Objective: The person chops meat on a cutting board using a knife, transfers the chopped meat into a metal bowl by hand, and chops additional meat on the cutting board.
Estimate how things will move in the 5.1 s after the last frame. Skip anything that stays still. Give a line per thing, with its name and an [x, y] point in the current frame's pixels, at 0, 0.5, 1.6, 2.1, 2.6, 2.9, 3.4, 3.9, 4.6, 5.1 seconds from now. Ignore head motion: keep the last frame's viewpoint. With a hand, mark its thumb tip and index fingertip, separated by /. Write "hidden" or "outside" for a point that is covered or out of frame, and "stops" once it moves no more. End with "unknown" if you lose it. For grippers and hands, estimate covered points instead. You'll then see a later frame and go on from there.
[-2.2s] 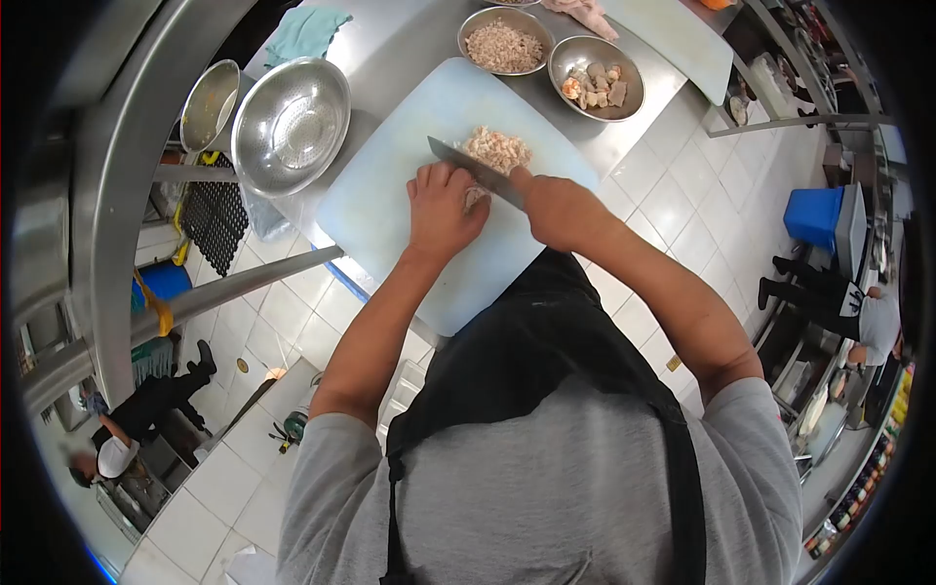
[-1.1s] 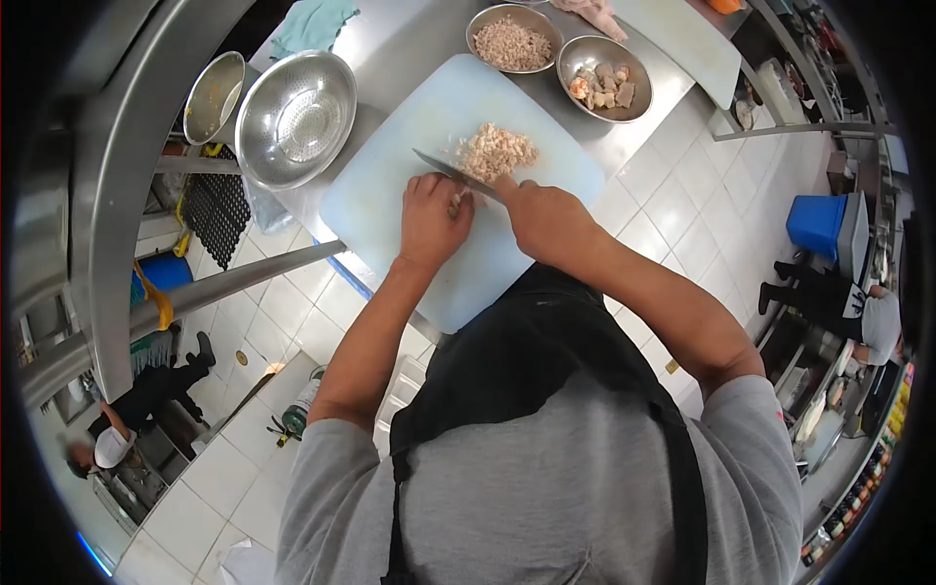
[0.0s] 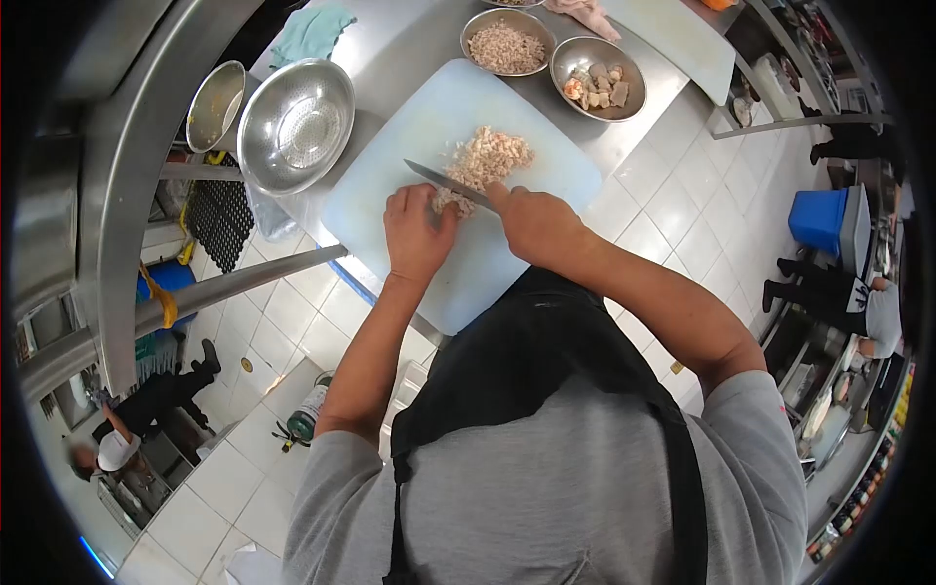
cleaver knife: [459, 189] [458, 196] [458, 199] [452, 198] [449, 200] [447, 202] [452, 209] [445, 214] [448, 230] [532, 138]
pile of finely chopped meat: [486, 161] [483, 164] [480, 163] [482, 162] [477, 165] [476, 166] [477, 170] [475, 170] [469, 177] [498, 155]
left hand: [446, 204]/[438, 196] [449, 209]/[443, 202] [450, 216]/[442, 204] [449, 214]/[442, 207] [451, 218]/[435, 208] [458, 225]/[439, 211] [460, 230]/[442, 216] [458, 232]/[443, 222] [445, 244]/[433, 235] [476, 164]/[467, 147]
right hand: [516, 219]/[507, 202] [517, 228]/[511, 214] [521, 229]/[509, 209] [513, 223]/[498, 204] [511, 222]/[501, 207] [509, 220]/[498, 206] [512, 228]/[501, 214] [517, 228]/[498, 211] [517, 247]/[502, 231] [583, 184]/[578, 164]

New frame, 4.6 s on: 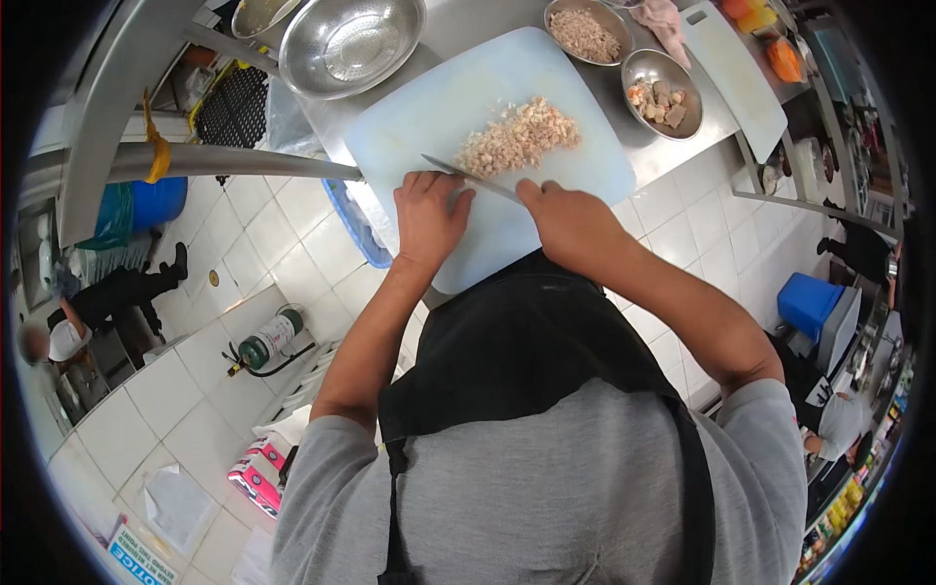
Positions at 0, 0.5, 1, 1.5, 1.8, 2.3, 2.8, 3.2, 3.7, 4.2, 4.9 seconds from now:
cleaver knife: [481, 181] [590, 123] [587, 125] [572, 122] [562, 120] [547, 123] [548, 127] [551, 129] [550, 148] [547, 143] [535, 134]
pile of finely chopped meat: [519, 136] [555, 126] [572, 135] [556, 139] [546, 138] [554, 130] [558, 124] [559, 124] [558, 125] [556, 125] [551, 129]
left hand: [468, 197]/[459, 184] [526, 129]/[523, 109] [561, 134]/[559, 118] [541, 122]/[542, 112] [527, 126]/[530, 115] [531, 130]/[526, 124] [529, 143]/[528, 132] [528, 147]/[531, 139] [525, 150]/[528, 141] [522, 149]/[523, 145] [506, 145]/[511, 139]
right hand: [545, 220]/[535, 200] [624, 182]/[625, 163] [625, 178]/[624, 161] [605, 174]/[604, 160] [596, 170]/[594, 159] [586, 178]/[583, 159] [587, 177]/[585, 161] [588, 178]/[587, 163] [583, 204]/[585, 192] [582, 200]/[583, 182] [575, 183]/[574, 168]

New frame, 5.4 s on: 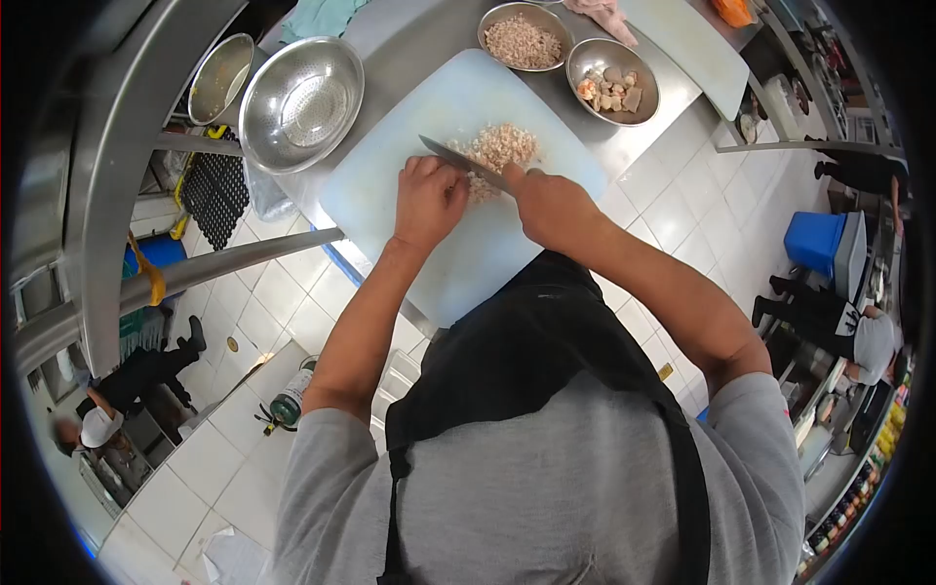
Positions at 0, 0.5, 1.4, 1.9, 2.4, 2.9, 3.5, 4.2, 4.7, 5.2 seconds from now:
cleaver knife: [474, 167] [501, 151] [480, 141] [486, 159] [487, 172] [500, 172] [497, 188] [511, 193] [465, 192] [469, 199]
pile of finely chopped meat: [497, 152] [474, 173] [492, 167] [493, 162] [472, 165] [478, 167] [478, 172] [482, 175] [476, 192] [476, 192]
left hand: [460, 182]/[463, 178] [460, 218]/[423, 184] [517, 180]/[464, 171] [510, 178]/[487, 171] [511, 188]/[492, 183] [517, 194]/[506, 186] [504, 208]/[490, 202] [507, 214]/[503, 212] [463, 231]/[442, 227] [444, 271]/[429, 261]
right hand: [531, 204]/[524, 188] [564, 195]/[555, 176] [543, 135]/[522, 124] [551, 142]/[527, 134] [542, 154]/[527, 149] [564, 152]/[542, 148] [553, 164]/[541, 162] [576, 174]/[552, 170] [521, 168]/[505, 165] [532, 169]/[509, 167]

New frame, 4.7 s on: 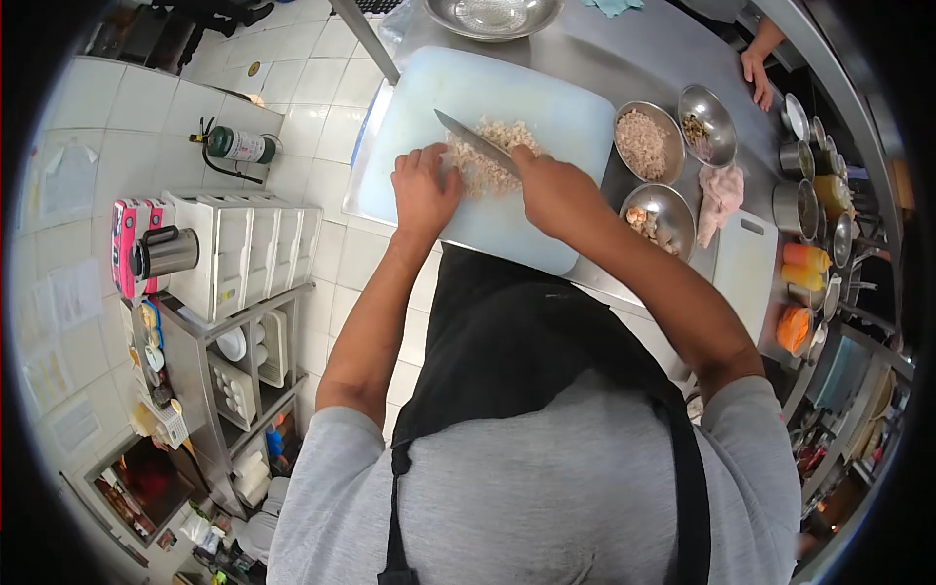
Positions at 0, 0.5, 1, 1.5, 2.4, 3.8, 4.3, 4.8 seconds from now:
cleaver knife: [486, 146] [482, 154] [566, 189] [521, 213] [568, 202] [587, 220] [588, 216] [531, 171]
pile of finely chopped meat: [490, 158] [490, 158] [499, 154] [511, 147] [457, 135] [647, 144] stops
left hand: [452, 171]/[447, 152] [409, 174]/[411, 158] [485, 194]/[452, 126] [538, 164]/[498, 110] [443, 111]/[463, 100] [500, 85]/[497, 84] [491, 206]/[481, 155] [501, 172]/[481, 126]
right hand: [532, 180]/[528, 168] [538, 191]/[528, 173] [573, 222]/[582, 215] [525, 210]/[537, 199] [573, 235]/[579, 225] [596, 260]/[597, 250] [588, 242]/[589, 244] [533, 199]/[539, 199]

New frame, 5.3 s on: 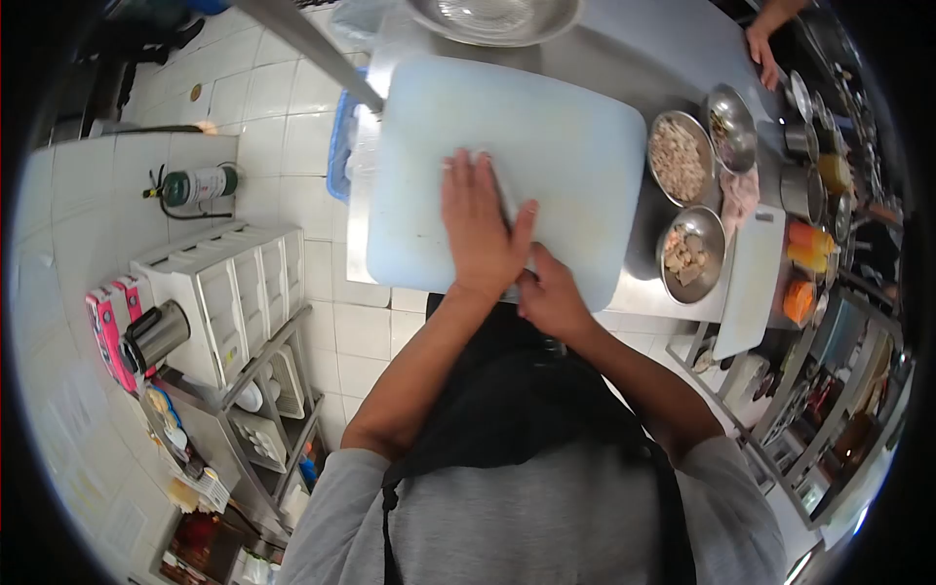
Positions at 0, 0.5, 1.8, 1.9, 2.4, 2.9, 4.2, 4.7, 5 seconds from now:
cleaver knife: [507, 227] [675, 246] [732, 322] [734, 320] [665, 238] [639, 197] [650, 291] stops
small steel bowl: [692, 254] [692, 254] [678, 265] [676, 261] [494, 154] [502, 168] [532, 142] [526, 134] [558, 137]
bunch of meat chunks: [684, 254] [684, 254] [675, 256] [673, 248] [501, 162] [522, 171] [484, 200] [487, 212] [488, 219]
left hand: [526, 205]/[480, 157] [702, 175]/[705, 128] [655, 255]/[665, 218] [648, 252]/[658, 214] [456, 181]/[434, 148] [553, 247]/[535, 147] [505, 245]/[507, 211] [522, 199]/[516, 177] [497, 246]/[494, 212]
right hand: [513, 272]/[515, 261] [652, 261]/[657, 250] [716, 347]/[714, 341] [716, 344]/[715, 339] [656, 280]/[661, 255] [586, 217]/[589, 204] [594, 161]/[598, 160] [587, 159]/[592, 165] [613, 166]/[616, 171]

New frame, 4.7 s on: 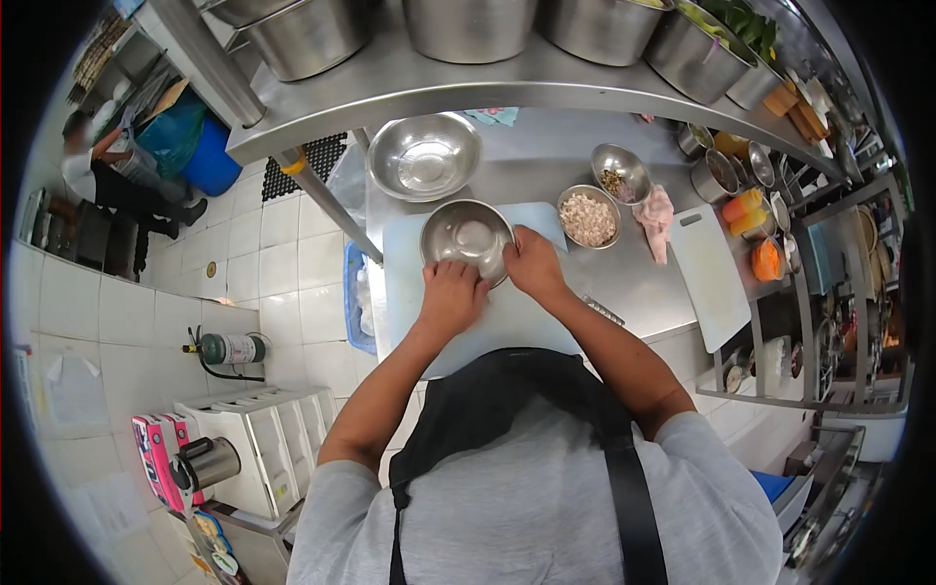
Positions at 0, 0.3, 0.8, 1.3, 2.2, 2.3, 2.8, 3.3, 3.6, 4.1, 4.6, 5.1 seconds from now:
cleaver knife: [592, 306] [592, 306] [592, 306] [566, 268] [550, 264] [549, 263] [548, 261] [548, 272] [547, 282] [533, 279] [535, 283] [528, 278]
small steel bowl: [468, 244] [490, 241] [664, 274] stops
bunch of meat chunks: [466, 307] [468, 311] [476, 302] [460, 292] [468, 294] [471, 295] [445, 291] stops
left hand: [482, 288]/[474, 275] [477, 323]/[468, 301] [491, 314]/[478, 271] [435, 294]/[419, 271] [465, 280]/[466, 266] [467, 280]/[469, 265] [496, 286]/[499, 273] [510, 288]/[510, 283] [509, 290]/[506, 285] stops
right hand: [511, 246]/[517, 248] [532, 244]/[537, 247] [673, 300]/[668, 302] [602, 313]/[601, 295] [569, 291]/[566, 279] [569, 292]/[566, 280] [570, 292]/[567, 275] [575, 303]/[571, 292] [583, 305]/[576, 296] [572, 299]/[563, 289] [571, 299]/[561, 290] [565, 295]/[555, 286]

